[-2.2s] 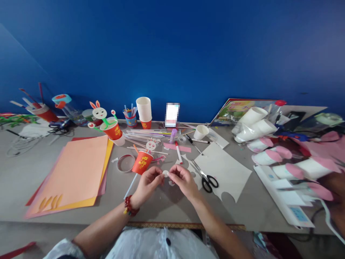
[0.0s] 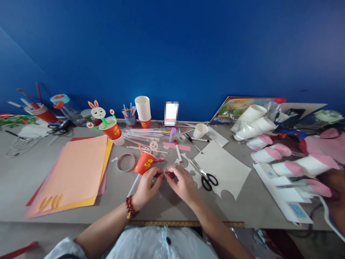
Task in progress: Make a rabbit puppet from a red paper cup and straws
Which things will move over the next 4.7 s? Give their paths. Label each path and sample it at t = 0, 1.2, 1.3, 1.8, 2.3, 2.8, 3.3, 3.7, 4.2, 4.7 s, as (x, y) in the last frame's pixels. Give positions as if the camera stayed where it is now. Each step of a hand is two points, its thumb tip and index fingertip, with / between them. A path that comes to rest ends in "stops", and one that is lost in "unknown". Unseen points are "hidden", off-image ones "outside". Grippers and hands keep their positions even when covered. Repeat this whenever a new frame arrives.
red paper cup rabbit puppet with straws: (144, 163) (144, 163) (144, 163) (144, 163) (144, 163) (144, 163) (144, 163) (144, 163) (144, 163) (154, 175)
white paper paw circle with red heart: (164, 173) (165, 174) (165, 174) (165, 172) (164, 171) (167, 171) (166, 174) (168, 173) (174, 165) (172, 163)
left hand: (162, 175)/(163, 178) (162, 175)/(163, 178) (162, 175)/(162, 178) (160, 174)/(161, 177) (162, 172)/(160, 177) (162, 171)/(162, 174) (163, 173)/(161, 176) (149, 164)/(148, 163) (146, 156)/(135, 140) (158, 166)/(144, 145)
right hand: (168, 174)/(167, 174) (169, 175)/(168, 176) (170, 175)/(168, 176) (179, 166)/(178, 168) (168, 177)/(164, 178) (169, 172)/(171, 174) (169, 172)/(171, 173) (171, 171)/(174, 173) (177, 165)/(179, 168) (176, 162)/(178, 162)

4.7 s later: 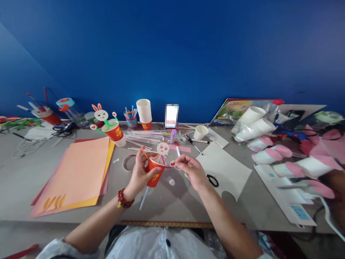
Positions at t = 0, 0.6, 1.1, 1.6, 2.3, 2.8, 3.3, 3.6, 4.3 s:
red paper cup rabbit puppet with straws: (154, 174) (162, 180) (163, 178) (159, 180) (159, 181) (158, 180) (158, 181) (157, 183) (158, 177)
white paper paw circle with red heart: (172, 163) (169, 162) (160, 158) (156, 157) (155, 157) (155, 157) (154, 158) (153, 159) hidden
left hand: (158, 167)/(145, 146) (159, 164)/(161, 162) (157, 162)/(159, 161) (157, 161)/(157, 159) (157, 161)/(157, 160) (157, 161)/(157, 160) (156, 159)/(156, 161) (155, 160)/(156, 162) (153, 172)/(158, 170)
right hand: (176, 162)/(178, 163) (173, 161)/(175, 163) (163, 157)/(165, 159) (159, 156)/(161, 158) (158, 157)/(159, 159) (158, 157)/(160, 160) (157, 157)/(159, 160) (157, 158)/(159, 160) (174, 182)/(175, 157)

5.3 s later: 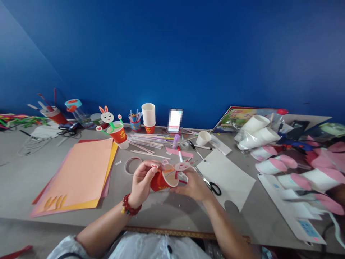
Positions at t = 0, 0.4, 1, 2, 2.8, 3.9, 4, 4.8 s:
red paper cup rabbit puppet with straws: (163, 181) (161, 179) (169, 176) (163, 176) (166, 177) (168, 177) (168, 177) (160, 179)
left hand: (155, 167)/(157, 168) (154, 166)/(154, 167) (158, 182)/(159, 173) (160, 170)/(161, 160) (148, 158)/(148, 159) (150, 158)/(151, 156) (152, 163)/(154, 155) (160, 176)/(156, 164)
right hand: (170, 190)/(169, 169) (168, 188)/(169, 168) (171, 185)/(172, 163) (173, 176)/(173, 164) (169, 175)/(170, 163) (169, 176)/(171, 164) (168, 176)/(171, 163) (177, 187)/(175, 187)

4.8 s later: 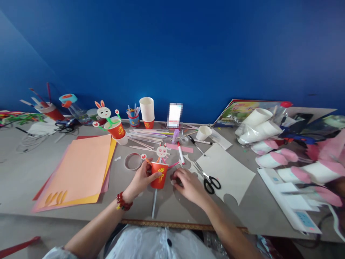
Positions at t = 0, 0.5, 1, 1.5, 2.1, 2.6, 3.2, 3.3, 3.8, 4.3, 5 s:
red paper cup rabbit puppet with straws: (158, 176) (156, 167) stops
white paper paw circle with red heart: (174, 182) (174, 175) (170, 175) stops
left hand: (160, 171)/(155, 160) (151, 173)/(148, 175) (169, 176)/(166, 181) stops
right hand: (177, 182)/(174, 181) (174, 175)/(175, 174) (173, 175)/(173, 175) (172, 177)/(170, 176) (173, 178)/(170, 178) stops

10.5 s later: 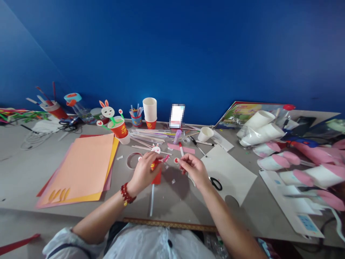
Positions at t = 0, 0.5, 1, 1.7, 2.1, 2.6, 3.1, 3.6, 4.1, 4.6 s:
white paper paw circle with red heart: (176, 160) (170, 155) stops
left hand: (162, 163)/(163, 161) (167, 159)/(169, 152) stops
right hand: (178, 160)/(179, 163) (170, 153)/(173, 154) (172, 154)/(174, 154) (173, 156)/(175, 155) (173, 155)/(175, 154) (173, 154)/(175, 154) (173, 155)/(175, 155) (172, 155)/(174, 155) stops

